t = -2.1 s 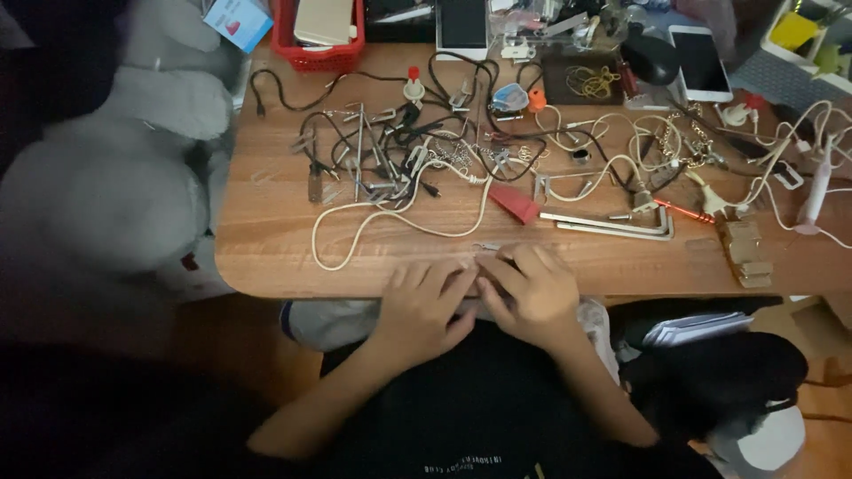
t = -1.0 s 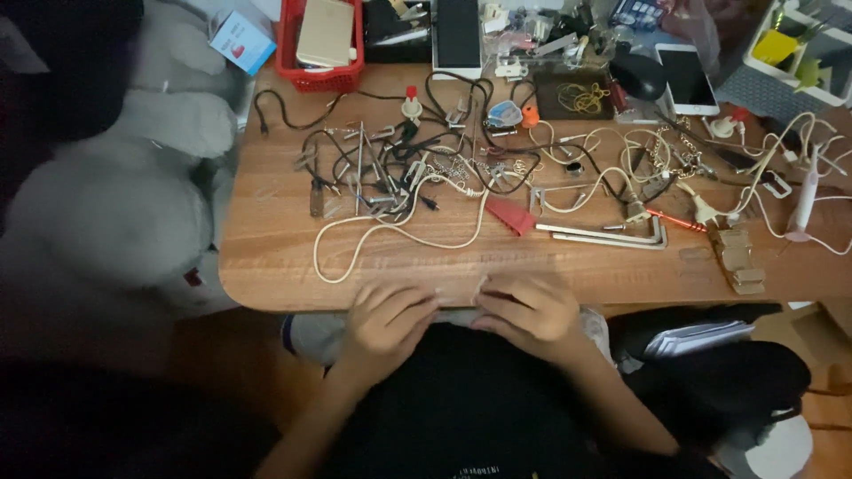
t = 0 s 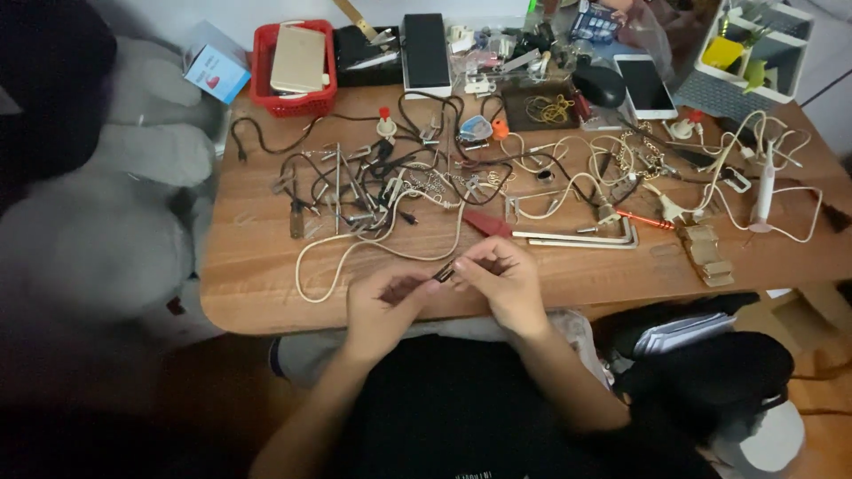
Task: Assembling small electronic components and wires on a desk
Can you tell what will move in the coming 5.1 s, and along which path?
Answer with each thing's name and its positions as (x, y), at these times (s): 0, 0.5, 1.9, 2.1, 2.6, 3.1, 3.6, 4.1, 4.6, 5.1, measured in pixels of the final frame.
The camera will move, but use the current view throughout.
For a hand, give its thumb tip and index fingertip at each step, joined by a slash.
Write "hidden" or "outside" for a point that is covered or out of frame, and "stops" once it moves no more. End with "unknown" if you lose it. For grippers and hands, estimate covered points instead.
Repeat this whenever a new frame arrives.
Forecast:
thin silver wire clip: (434, 277) (437, 263) (443, 264) (441, 261) (441, 264) (441, 264) (443, 265) (443, 264) (440, 263) (435, 258)
left hand: (442, 282)/(434, 270) (429, 275)/(429, 264) (427, 268)/(424, 257) (427, 268)/(424, 258) (425, 273)/(426, 261) (432, 278)/(429, 263) (430, 277)/(430, 263) (430, 275)/(429, 262) (426, 272)/(424, 260) (421, 267)/(420, 258)
right hand: (454, 262)/(459, 257) (445, 274)/(451, 245) (442, 274)/(455, 252) (443, 274)/(455, 252) (443, 272)/(452, 251) (440, 275)/(450, 253) (438, 276)/(448, 253) (439, 276)/(447, 253) (438, 277)/(446, 251) (448, 265)/(443, 260)

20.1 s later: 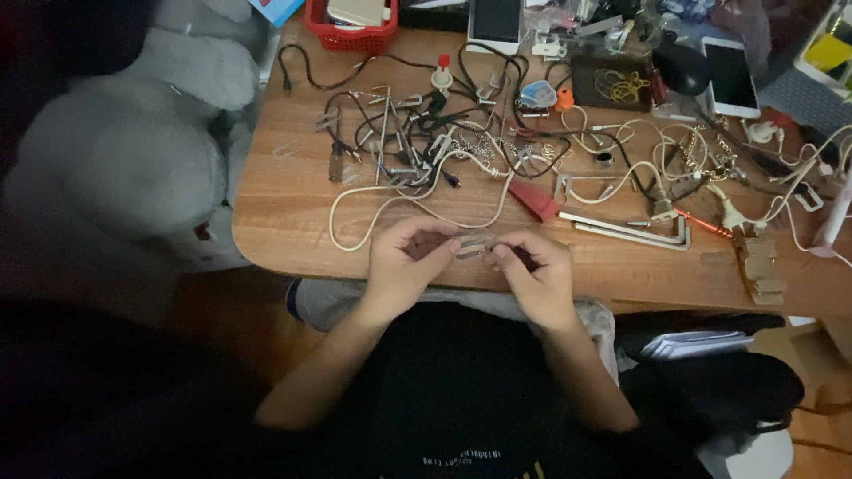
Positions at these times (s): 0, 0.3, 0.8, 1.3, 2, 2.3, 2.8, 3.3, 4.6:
thin silver wire clip: (473, 239) (474, 239) (478, 239) (476, 240) (477, 242) (480, 241) (482, 241) (487, 244) (488, 249)
left hand: (462, 245)/(458, 229) (462, 244)/(457, 230) (467, 245)/(463, 231) (463, 246)/(461, 232) (464, 245)/(460, 232) (467, 247)/(464, 232) (468, 252)/(465, 235) (476, 268)/(470, 241) (479, 265)/(471, 233)
right hand: (497, 243)/(488, 249) (494, 243)/(488, 250) (496, 240)/(490, 249) (496, 241)/(490, 249) (496, 239)/(491, 251) (499, 238)/(492, 250) (501, 239)/(496, 252) (504, 241)/(501, 256) (483, 258)/(490, 237)

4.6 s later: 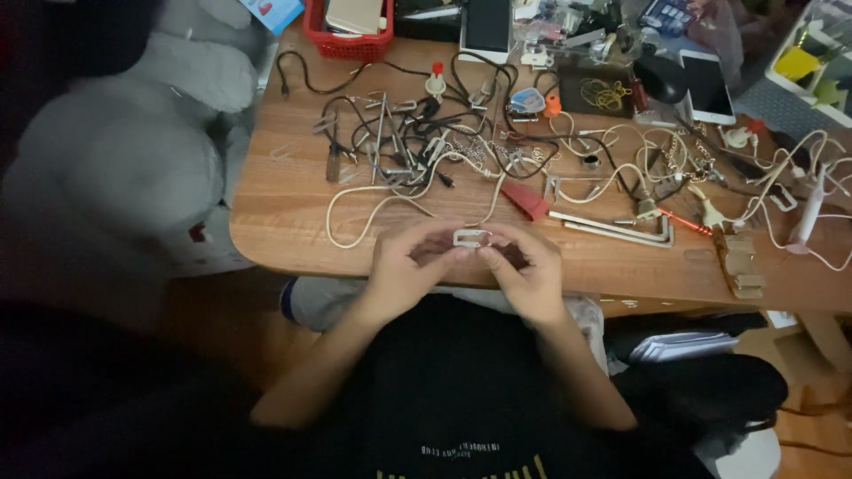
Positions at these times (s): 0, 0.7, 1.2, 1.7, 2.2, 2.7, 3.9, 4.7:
flat slotted silver metal clip: (469, 238) (456, 256) (458, 254) (453, 250) (453, 246) (454, 248) (463, 239) (465, 246)
thin silver wire clip: (481, 238) (467, 254) (469, 252) (466, 250) (466, 246) (467, 247) (470, 235) (470, 240)
left hand: (471, 254)/(464, 223) (460, 272)/(456, 245) (465, 268)/(459, 235) (466, 262)/(461, 229) (468, 257)/(466, 226) (458, 255)/(462, 224) (448, 240)/(456, 232) (447, 243)/(450, 243)
right hand: (476, 248)/(482, 227) (466, 263)/(464, 243) (467, 262)/(465, 242) (463, 261)/(463, 240) (462, 257)/(459, 235) (465, 260)/(462, 237) (484, 234)/(477, 250) (485, 242)/(475, 252)

